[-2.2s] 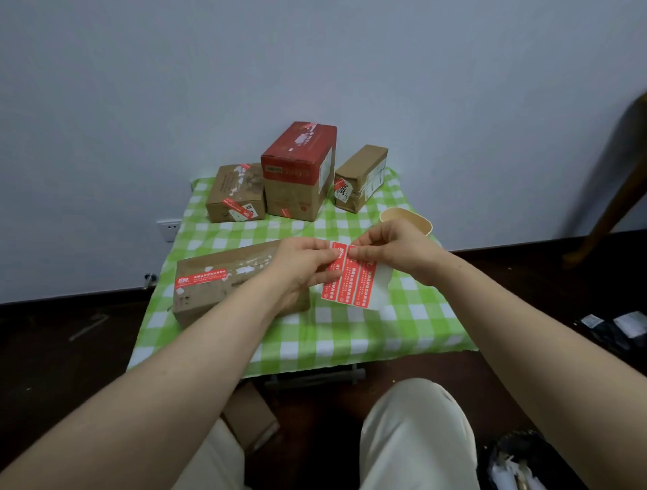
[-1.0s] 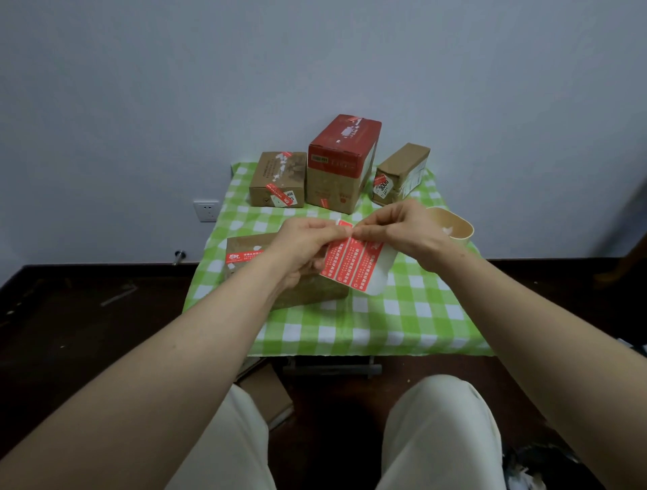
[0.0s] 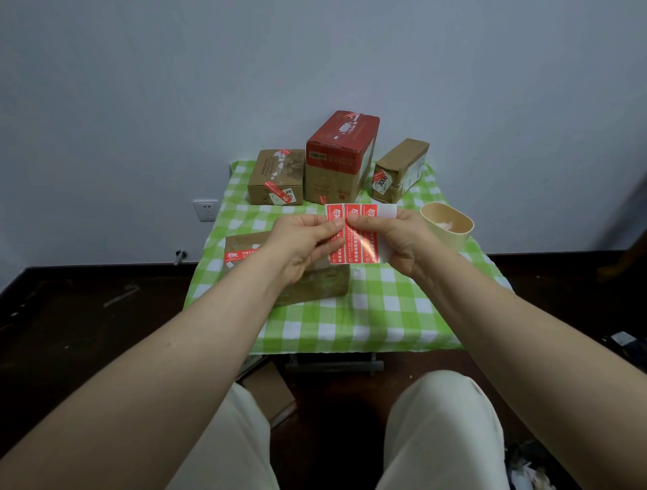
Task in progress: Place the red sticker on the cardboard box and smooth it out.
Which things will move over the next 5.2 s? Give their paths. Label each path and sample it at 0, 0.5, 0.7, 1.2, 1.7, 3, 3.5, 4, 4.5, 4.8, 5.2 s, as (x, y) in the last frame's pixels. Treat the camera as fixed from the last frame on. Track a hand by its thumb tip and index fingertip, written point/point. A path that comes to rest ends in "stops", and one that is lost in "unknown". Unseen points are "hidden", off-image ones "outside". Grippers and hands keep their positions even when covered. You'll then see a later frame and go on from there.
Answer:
sheet of red stickers: (360, 234) (362, 228) (362, 224) (370, 221) (368, 216) (444, 267) stops
red sticker strip: hidden hidden hidden (337, 218) (336, 215) (376, 231) (372, 242) (361, 242) (356, 248) (343, 232) (350, 251)
left hand: (342, 226)/(342, 229) (344, 224)/(343, 224) (343, 223)/(340, 224) (343, 225)/(343, 227) (340, 220)/(340, 221) (375, 246)/(375, 243) (354, 225)/(355, 226) (341, 237)/(341, 236) (338, 236)/(341, 236) (342, 231)/(343, 233) (347, 230)/(347, 232)
right hand: (346, 224)/(350, 219) (351, 214)/(350, 216) (349, 226)/(350, 218) (348, 226)/(354, 213) (354, 221)/(356, 213) (411, 233)/(410, 230) (367, 235)/(365, 236) (355, 232)/(353, 232) (345, 235)/(345, 224) (341, 236)/(344, 228) (347, 231)/(348, 232)

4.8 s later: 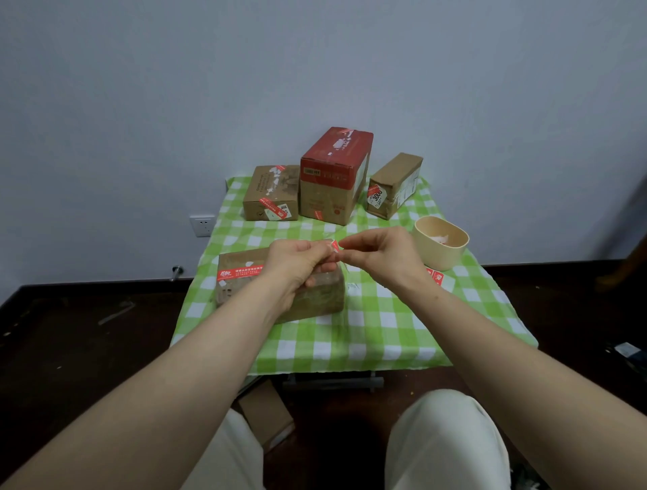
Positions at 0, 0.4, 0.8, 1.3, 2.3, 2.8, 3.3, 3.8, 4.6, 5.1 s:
red sticker strip: (336, 250) (343, 269) (351, 270) (356, 272) hidden hidden (397, 242) (365, 246) (322, 245) (316, 252)
white sticker backing strip: hidden hidden hidden hidden (477, 264) (459, 269) hidden hidden hidden hidden
left hand: (335, 249)/(336, 250) (340, 247)/(340, 249) (347, 244)/(349, 251) (352, 244)/(355, 253) (405, 267)/(404, 263) (407, 276)/(399, 269) (400, 231)/(399, 246) (348, 240)/(349, 248) (306, 244)/(302, 250) (299, 248)/(294, 258)
right hand: (333, 254)/(337, 245) (339, 249)/(341, 249) (349, 251)/(347, 249) (354, 250)/(354, 255) (492, 259)/(493, 261) (472, 258)/(472, 261) (406, 235)/(408, 242) (388, 236)/(378, 242) (343, 243)/(347, 243) (336, 248)/(338, 253)

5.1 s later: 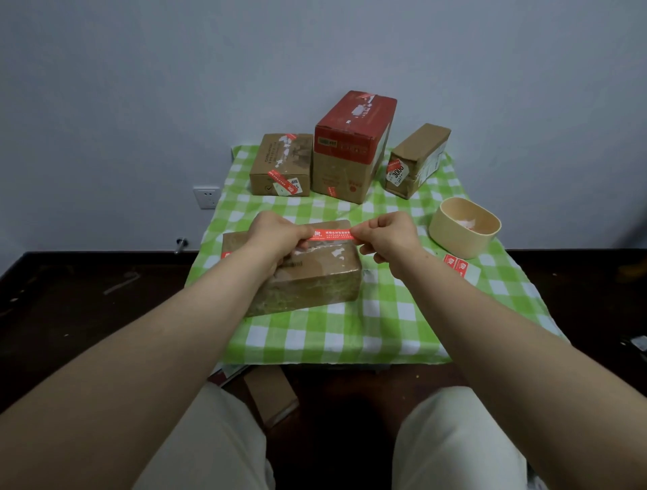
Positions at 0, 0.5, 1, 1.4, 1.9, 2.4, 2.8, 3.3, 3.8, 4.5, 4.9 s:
red sticker strip: (332, 235) (348, 201) (362, 205) (395, 179) (377, 189) (401, 193) (413, 210) (341, 234) (336, 253) (369, 250) (369, 256)
long taped cardboard box: (293, 268) (293, 268) (292, 266) (292, 204) (313, 256) (316, 273) (328, 291) (335, 299) stops
left hand: (313, 230)/(307, 241) (300, 218)/(283, 205) (309, 298)/(292, 214) (280, 197)/(306, 213) (294, 223)/(302, 241) (314, 252)/(314, 268) (326, 253)/(316, 230) (336, 212)/(326, 233) (322, 257)/(317, 253) (361, 249)/(344, 244) (359, 255)/(342, 251)
right hand: (354, 232)/(356, 237) (376, 202)/(374, 205) (384, 214)/(384, 214) (399, 196)/(396, 188) (354, 230)/(371, 190) (376, 226)/(399, 196) (380, 252)/(412, 207) (366, 225)/(368, 226) (359, 242)/(362, 247) (389, 241)/(392, 244) (387, 246)/(390, 249)

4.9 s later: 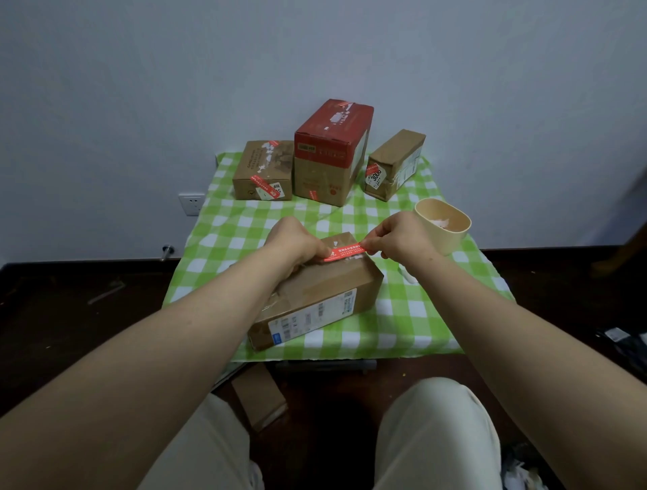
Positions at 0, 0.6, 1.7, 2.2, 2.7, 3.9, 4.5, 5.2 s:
red sticker strip: (344, 253) (341, 255) (341, 256) (339, 256) (340, 259) (340, 259) (340, 259) (334, 235)
long taped cardboard box: (313, 293) (313, 293) (313, 293) (313, 293) (313, 293) (313, 293) (310, 293) (285, 247)
left hand: (335, 252)/(320, 250) (331, 254)/(318, 253) (330, 256)/(317, 255) (331, 252)/(316, 253) (323, 251)/(311, 245) (335, 313)/(325, 244) (271, 269)/(215, 257) (210, 197)/(230, 228)
right hand: (362, 244)/(365, 247) (357, 245)/(361, 248) (358, 238)/(368, 242) (354, 238)/(363, 240) (369, 243)/(366, 230) (355, 302)/(339, 242) (366, 252)/(366, 261) (359, 197)/(350, 211)

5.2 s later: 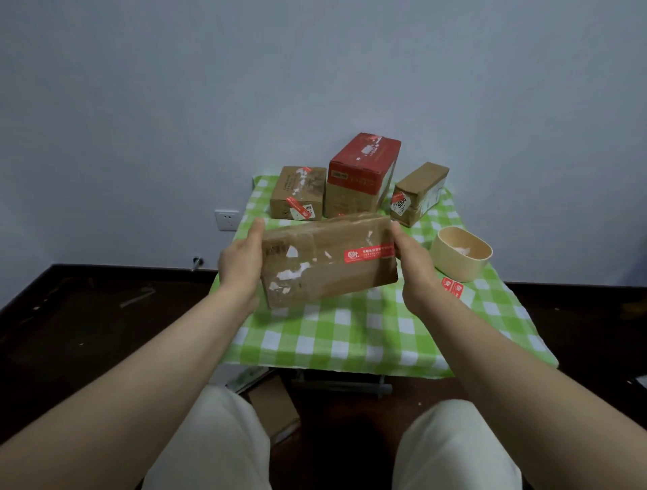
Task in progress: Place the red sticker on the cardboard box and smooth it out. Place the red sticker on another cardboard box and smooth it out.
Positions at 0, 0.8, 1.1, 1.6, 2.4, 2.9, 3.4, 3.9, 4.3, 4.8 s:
long taped cardboard box: (328, 259) (295, 244) (240, 217) (206, 185) (194, 200) (199, 195) (244, 196) (280, 178) stops
flat printed cardboard box: (298, 192) (298, 192) (298, 192) (290, 182) (278, 189) (288, 246) (322, 275) (322, 278) (319, 273) (311, 282)
left hand: (263, 214)/(275, 241) (251, 244)/(255, 254) (225, 222)/(230, 229) (196, 177)/(190, 200) (187, 193)/(178, 214) (188, 178)/(187, 204) (240, 176)/(236, 197) (281, 167)/(274, 186) (291, 230)/(290, 239) (277, 277)/(265, 273)
right hand: (390, 221)/(380, 233) (365, 253)/(346, 221) (326, 233)/(321, 215) (285, 205)/(299, 188) (249, 204)/(276, 169) (295, 273)/(298, 208) (297, 252)/(309, 203) (303, 224)/(313, 197) (359, 222)/(376, 219) (368, 247)/(362, 256)

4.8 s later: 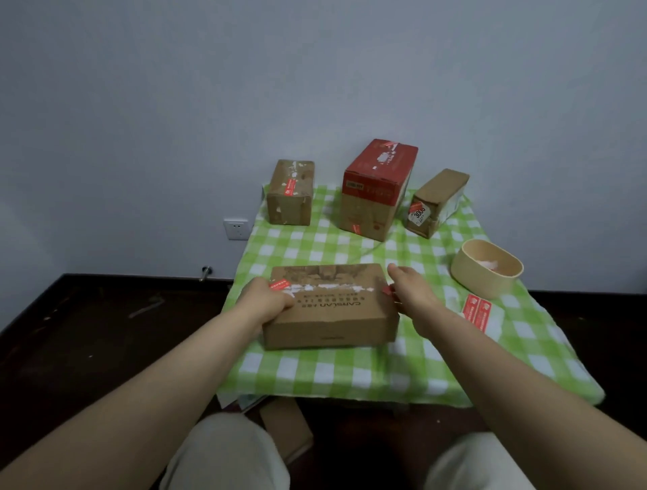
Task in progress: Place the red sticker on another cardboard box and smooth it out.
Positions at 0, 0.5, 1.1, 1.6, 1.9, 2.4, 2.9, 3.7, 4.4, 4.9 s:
flat printed cardboard box: (330, 305) (327, 319) stops
left hand: (293, 300)/(279, 294) (382, 336)/(374, 297) (376, 340)/(374, 306) (376, 340)/(376, 306) (376, 341)/(375, 306) (376, 339)/(376, 305) (377, 340)/(376, 305) (378, 340)/(376, 305) (377, 340)/(375, 307) (372, 344)/(376, 303)
right hand: (390, 266)/(383, 275) (399, 306)/(396, 307) (381, 303)/(387, 301) (380, 306)/(390, 302) (381, 306)/(394, 303) (380, 305)/(385, 302) (386, 303)/(389, 307) (391, 302)/(394, 309) (383, 295)/(392, 303) (393, 293)/(394, 316)

